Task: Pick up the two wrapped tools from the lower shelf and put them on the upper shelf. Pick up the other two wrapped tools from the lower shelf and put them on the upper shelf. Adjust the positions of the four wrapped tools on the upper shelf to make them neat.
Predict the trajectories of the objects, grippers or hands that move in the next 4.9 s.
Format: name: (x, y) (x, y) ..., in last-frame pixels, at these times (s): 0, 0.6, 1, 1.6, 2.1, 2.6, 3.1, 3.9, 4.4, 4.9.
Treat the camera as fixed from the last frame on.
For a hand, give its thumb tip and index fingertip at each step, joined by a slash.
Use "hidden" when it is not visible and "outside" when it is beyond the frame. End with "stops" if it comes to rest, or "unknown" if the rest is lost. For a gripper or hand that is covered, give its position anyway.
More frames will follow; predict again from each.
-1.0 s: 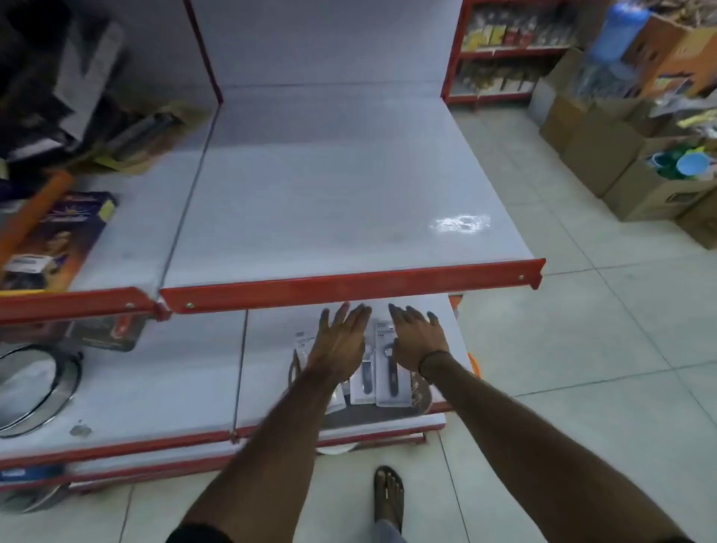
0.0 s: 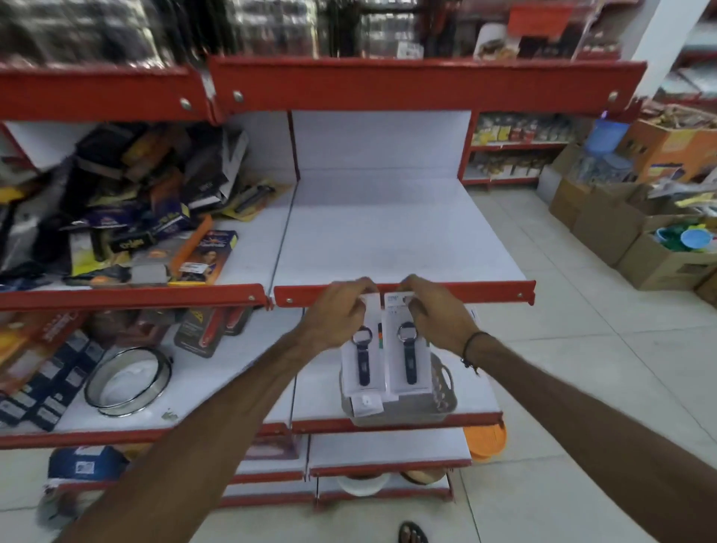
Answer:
dark bottle opener in packaging: (363, 354) (319, 250) (329, 269) (328, 263) stops
dark bottle opener in packaging: (409, 349) (378, 246) (369, 269) (371, 264) stops
white bottle opener in packaging: (365, 401) (365, 401) (365, 401) (365, 401) (365, 401) (364, 376) (375, 381) (406, 250) (400, 271) (400, 271)
white bottle opener in packaging: hidden (380, 367) (380, 367) (380, 367) (380, 367) (383, 366) (406, 372) (456, 242) (449, 256) (444, 260)
left hand: (358, 300)/(374, 293) (317, 207)/(327, 205) (323, 232)/(334, 228) (351, 317)/(354, 314) (359, 367)/(352, 336) (359, 364)/(357, 340) (368, 346)/(381, 339) (393, 217)/(404, 215) (374, 226)/(379, 219) (322, 269)/(326, 244)
right hand: (416, 301)/(403, 295) (392, 205)/(375, 202) (373, 230)/(362, 223) (383, 331)/(385, 328) (383, 356)/(381, 328) (378, 349)/(375, 327) (412, 339)/(400, 328) (460, 206)/(447, 208) (446, 225)/(436, 225) (372, 257)/(371, 236)

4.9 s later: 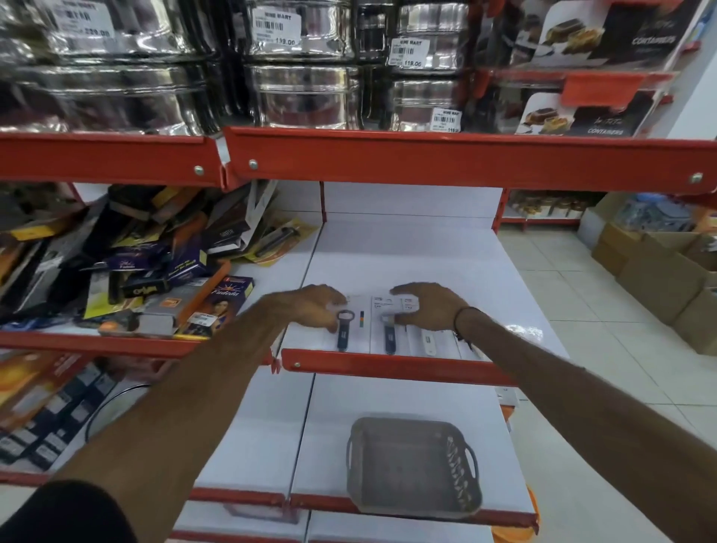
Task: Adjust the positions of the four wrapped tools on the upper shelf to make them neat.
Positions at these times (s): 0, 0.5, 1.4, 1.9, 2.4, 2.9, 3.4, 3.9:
dark bottle opener in packaging: (344, 326) (340, 327) (375, 337) stops
dark bottle opener in packaging: (390, 328) (381, 327) (381, 328) (384, 330) (384, 331) (382, 346) stops
white bottle opener in packaging: (469, 349) (469, 349) (469, 349) (469, 349) (469, 349) (482, 337) (469, 335) (472, 336)
left hand: (336, 331)/(344, 300) (339, 338)/(345, 305) (375, 339)/(376, 304) (370, 350)/(380, 320) (386, 347)/(380, 324) (413, 351)/(416, 317) stops
right hand: (392, 323)/(394, 295) (374, 341)/(374, 312) (414, 340)/(410, 298) (430, 355)/(421, 324) (431, 353)/(422, 317) (490, 358)/(477, 321) (466, 357)/(462, 323) (468, 360)/(461, 322)

